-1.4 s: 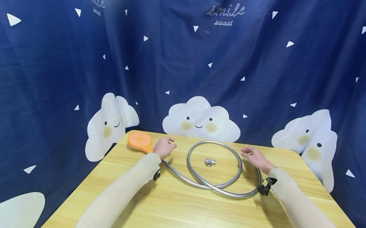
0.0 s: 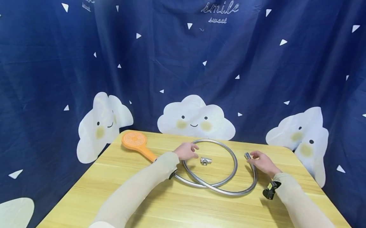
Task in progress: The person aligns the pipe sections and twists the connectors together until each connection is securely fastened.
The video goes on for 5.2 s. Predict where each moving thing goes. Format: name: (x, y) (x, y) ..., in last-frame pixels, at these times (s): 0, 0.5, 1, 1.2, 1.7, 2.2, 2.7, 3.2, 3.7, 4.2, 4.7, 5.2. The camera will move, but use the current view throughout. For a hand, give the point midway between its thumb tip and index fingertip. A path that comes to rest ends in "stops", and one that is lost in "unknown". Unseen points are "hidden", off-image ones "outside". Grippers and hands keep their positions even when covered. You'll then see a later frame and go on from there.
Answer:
small chrome valve connector: (205, 161) (205, 161) (205, 161) (205, 161) (206, 161) (206, 160) (206, 159) (204, 157) (202, 154) stops
left hand: (198, 153) (202, 156) (203, 158) (204, 159) (205, 163) (205, 164) (205, 163) (203, 160) (202, 158) stops

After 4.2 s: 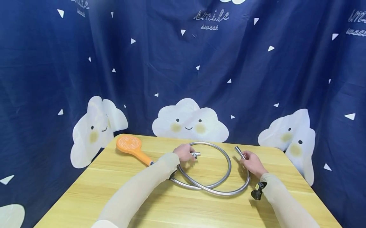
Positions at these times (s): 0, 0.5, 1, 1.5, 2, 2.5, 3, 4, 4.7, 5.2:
silver hose with orange shower head: (204, 188) (204, 188) (204, 188) (203, 188) (203, 188) (203, 188) (203, 188) (205, 195) (204, 195) (202, 199)
right hand: (240, 158) (240, 158) (237, 156) (232, 153) (227, 151) (223, 153) (218, 154) (212, 157) (211, 156) (209, 158)

